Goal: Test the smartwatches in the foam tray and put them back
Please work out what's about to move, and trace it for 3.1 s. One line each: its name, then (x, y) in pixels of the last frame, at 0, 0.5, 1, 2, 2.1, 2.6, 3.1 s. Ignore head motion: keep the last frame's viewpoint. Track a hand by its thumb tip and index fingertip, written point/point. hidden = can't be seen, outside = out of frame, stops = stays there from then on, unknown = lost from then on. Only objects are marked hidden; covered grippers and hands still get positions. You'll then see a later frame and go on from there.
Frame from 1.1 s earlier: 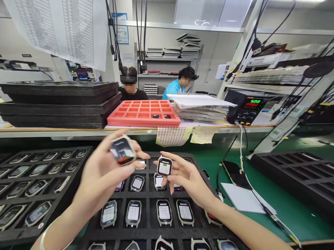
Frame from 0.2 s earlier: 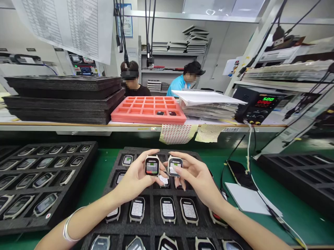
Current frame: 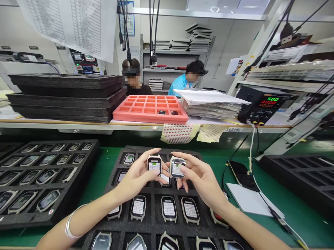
silver square smartwatch: (154, 165) (153, 165) (152, 166) (150, 165) (151, 164) (153, 165) (165, 160)
silver square smartwatch: (178, 167) (179, 169) (177, 168) (174, 170) (175, 171) (175, 163) (194, 163)
left hand: (161, 169)/(163, 149) (160, 173)/(161, 149) (160, 177)/(160, 150) (159, 166)/(158, 149) (160, 173)/(157, 147) (165, 177)/(154, 145) (169, 166)/(167, 157)
right hand: (178, 165)/(172, 153) (178, 170)/(173, 153) (177, 175)/(173, 152) (176, 180)/(170, 154) (174, 178)/(170, 154) (175, 172)/(170, 154) (191, 162)/(186, 154)

